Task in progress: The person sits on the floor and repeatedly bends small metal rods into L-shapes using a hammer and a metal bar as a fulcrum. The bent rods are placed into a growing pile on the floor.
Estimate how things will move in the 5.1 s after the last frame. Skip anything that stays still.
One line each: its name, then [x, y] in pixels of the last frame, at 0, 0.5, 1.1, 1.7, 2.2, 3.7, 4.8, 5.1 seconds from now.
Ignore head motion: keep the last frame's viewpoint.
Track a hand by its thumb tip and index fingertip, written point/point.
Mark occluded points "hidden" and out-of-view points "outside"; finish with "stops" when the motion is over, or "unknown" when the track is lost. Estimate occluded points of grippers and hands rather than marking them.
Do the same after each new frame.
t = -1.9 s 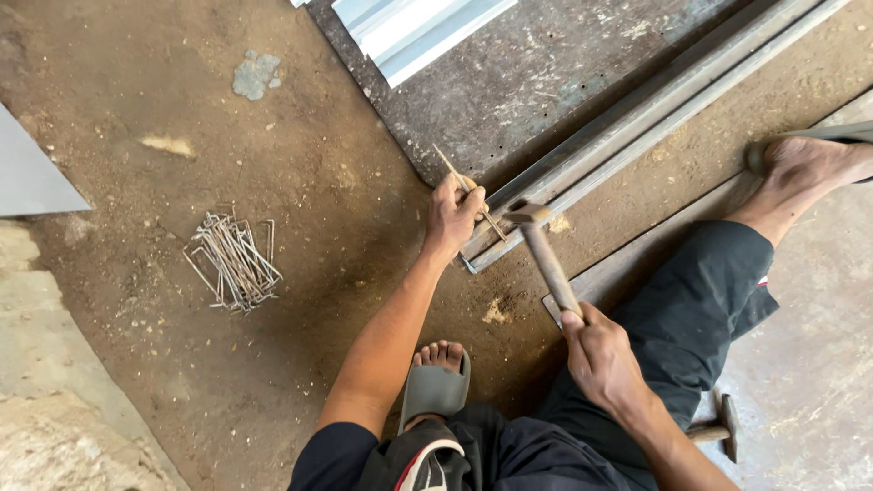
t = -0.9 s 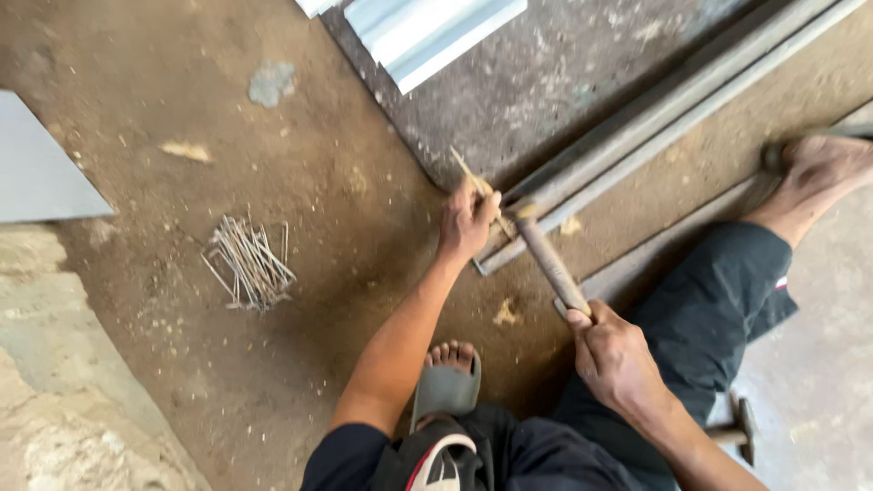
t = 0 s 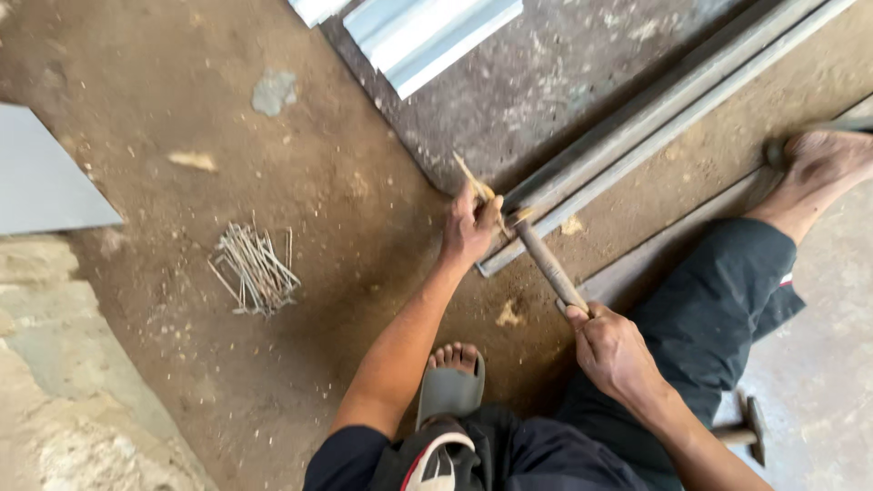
hammer with wooden handle: [548, 266] [578, 329] [575, 362] [575, 362] [575, 362] [566, 327] [565, 277] [559, 271]
small bunch of thin metal rods: [483, 192] [432, 214] [479, 254] [532, 325] [514, 305] [484, 203] stops
left hand: [499, 197]/[489, 198] [447, 204]/[441, 210] [495, 253]/[488, 255] [524, 330]/[526, 320] [518, 294]/[516, 291] [492, 193]/[487, 194] stops
right hand: [573, 317]/[582, 330] [550, 346]/[575, 378] [537, 290]/[523, 304] [551, 312]/[537, 338] [524, 325]/[512, 347] [551, 332]/[565, 355] [582, 318]/[582, 329] [577, 315]/[579, 322]

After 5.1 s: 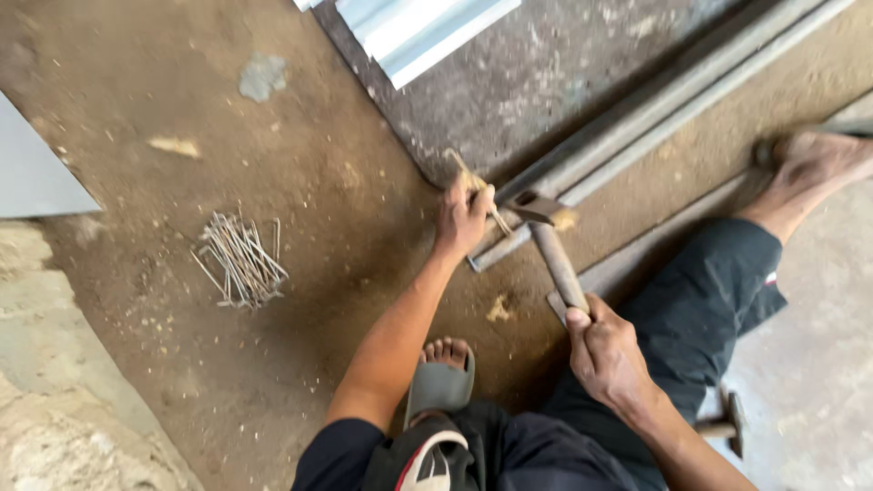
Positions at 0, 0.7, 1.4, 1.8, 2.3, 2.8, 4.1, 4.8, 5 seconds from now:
hammer with wooden handle: [559, 269] [569, 289] [564, 288] [542, 263] [573, 311] [545, 329] [540, 332] [543, 320] [543, 320]
small bunch of thin metal rods: [479, 191] [484, 194] [483, 196] [481, 191] [429, 200] [310, 229] hidden hidden hidden
small bunch of thin metal rods: hidden hidden hidden hidden hidden hidden [397, 288] [481, 284] [486, 290]
left hand: [488, 187]/[481, 189] [496, 189]/[484, 192] [494, 191]/[483, 194] [495, 193]/[484, 195] [436, 188]/[432, 198] [319, 214]/[316, 213] [401, 286]/[395, 282] [477, 266]/[480, 272] [481, 268]/[484, 273]
right hand: [570, 311]/[571, 318] [575, 307]/[574, 310] [565, 312]/[571, 318] [560, 310]/[576, 330] [559, 337]/[571, 371] [529, 353]/[548, 373] [517, 347]/[542, 360] [511, 336]/[502, 330] [514, 347]/[510, 328]

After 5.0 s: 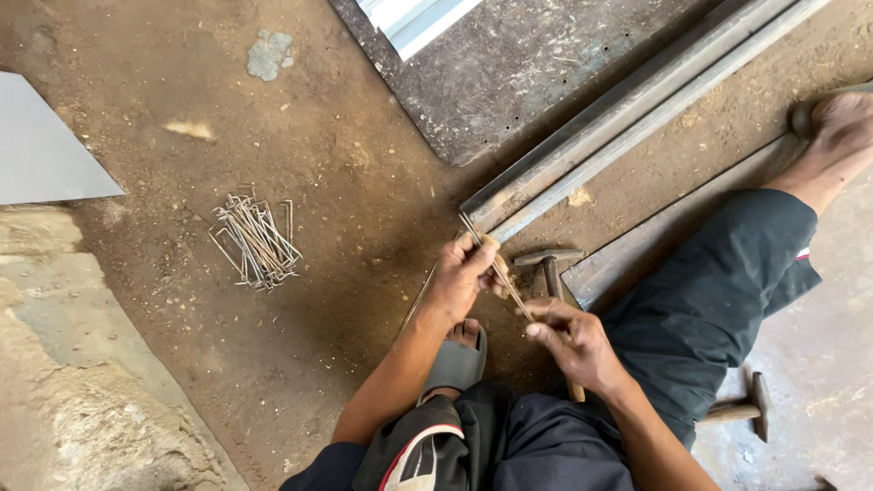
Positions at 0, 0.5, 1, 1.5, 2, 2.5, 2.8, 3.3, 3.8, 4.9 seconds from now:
hammer with wooden handle: [557, 297] [558, 312] [574, 253] [573, 239] [597, 275] [574, 233] [567, 229] [552, 244] [582, 294] [564, 283]
small bunch of thin metal rods: [498, 267] [471, 175] [488, 171] [487, 169] [489, 168] [489, 162] [490, 164] [485, 161] [444, 180] [484, 171]
left hand: [492, 245]/[496, 250] [482, 173]/[475, 170] [498, 166]/[490, 167] [500, 166]/[493, 167] [501, 166]/[493, 167] [502, 165]/[493, 165] [504, 169]/[495, 169] [504, 167]/[493, 168] [457, 170]/[453, 177] [500, 177]/[491, 173]
right hand: [527, 325]/[523, 306] [549, 312]/[558, 326] [582, 297]/[593, 327] [588, 290]/[595, 311] [588, 294]/[589, 297] [586, 287]/[591, 301] [582, 281]/[594, 305] [575, 293]/[583, 306] [567, 317]/[585, 353] [558, 311]/[581, 334]

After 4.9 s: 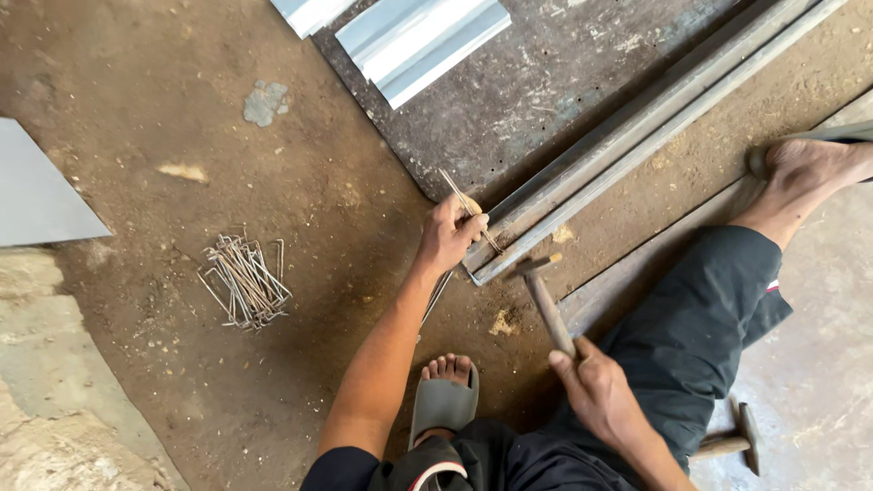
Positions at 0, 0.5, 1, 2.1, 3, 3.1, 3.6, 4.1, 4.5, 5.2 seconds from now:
hammer with wooden handle: [551, 318] [541, 272] [538, 284] [547, 327] [547, 327] [547, 327] [549, 327] [568, 306] [556, 292] [543, 288]
small bunch of thin metal rods: [471, 211] [474, 209] [473, 206] [511, 319] [491, 309] [493, 309] [460, 233] [479, 217] stops
left hand: [486, 217]/[478, 213] [491, 214]/[477, 212] [490, 212]/[478, 212] [493, 321]/[484, 301] [485, 285]/[486, 286] [489, 290]/[489, 290] [460, 220]/[460, 224] [478, 202]/[476, 206] stops
right hand: [547, 346]/[570, 368] [564, 326]/[574, 339] [564, 333]/[569, 340] [540, 326]/[531, 338] [518, 357]/[506, 341] [512, 366]/[500, 350] [538, 340]/[546, 343] [564, 340]/[568, 348] [575, 330]/[582, 354] [562, 333]/[571, 346]

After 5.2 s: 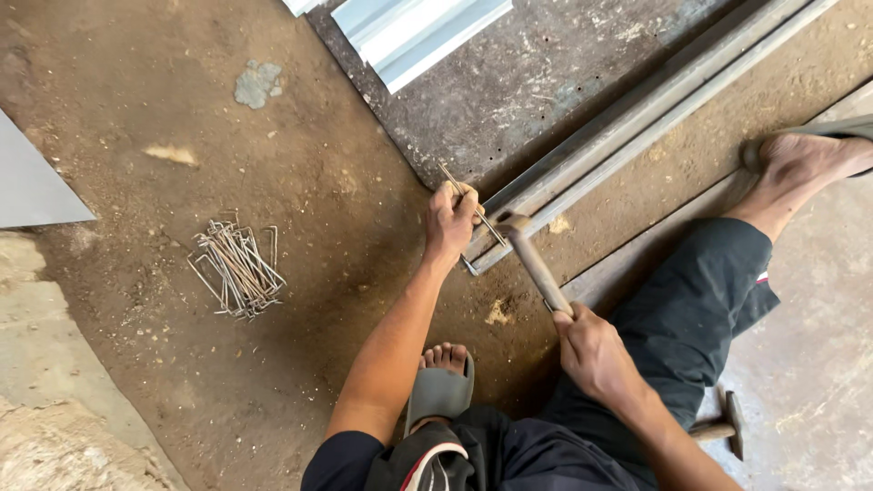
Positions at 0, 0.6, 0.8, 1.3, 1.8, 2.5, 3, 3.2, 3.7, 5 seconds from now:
hammer with wooden handle: [542, 277] [567, 298] [557, 268] [546, 271] [550, 273] [577, 298] [543, 328] [542, 330] [542, 332] [537, 307]
small bunch of thin metal rods: [472, 205] [472, 202] [471, 199] [471, 200] [473, 203] [441, 204] [381, 219] [282, 240] hidden hidden
small bunch of thin metal rods: hidden hidden hidden hidden hidden hidden hidden hidden [414, 298] [488, 283]
left hand: [472, 193]/[472, 197] [475, 191]/[472, 199] [477, 191]/[472, 198] [479, 193]/[473, 196] [481, 195]/[473, 202] [443, 193]/[440, 199] [382, 200]/[379, 204] [286, 229]/[283, 226] [415, 290]/[400, 274] [493, 281]/[494, 280]
right hand: [558, 322]/[566, 334] [578, 320]/[576, 311] [571, 310]/[577, 329] [558, 314]/[566, 322] [569, 307]/[571, 319] [573, 327]/[575, 370] [530, 360]/[548, 365] [527, 362]/[540, 364] [526, 350]/[551, 362] [505, 317]/[503, 332]

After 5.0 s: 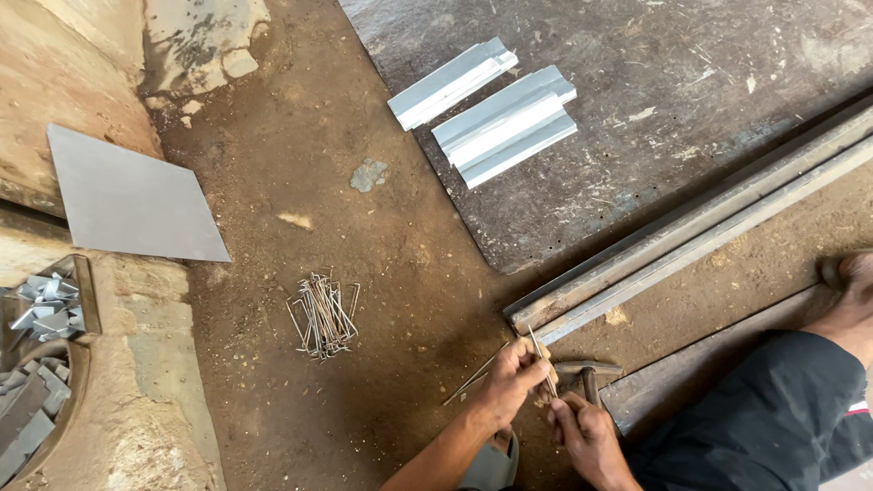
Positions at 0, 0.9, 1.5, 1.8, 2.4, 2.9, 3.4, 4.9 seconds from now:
hammer with wooden handle: [592, 398] [592, 398] [613, 381] [604, 364] [598, 353] [643, 390] [590, 351] [586, 361]
small bunch of thin metal rods: [544, 368] [531, 348] [526, 286] stops
left hand: [549, 365]/[550, 364] [523, 325]/[523, 332] [526, 275]/[525, 276] [533, 270]/[530, 274] [535, 271]/[532, 274] [535, 270]/[531, 275] [541, 271]/[534, 274] [535, 277]/[529, 280]
right hand: [560, 408]/[557, 426] [582, 428]/[594, 409] [613, 427]/[634, 459] [623, 412]/[635, 444] [611, 410]/[621, 429] [637, 417]/[636, 429] [604, 409]/[614, 429] [610, 413]/[626, 437]

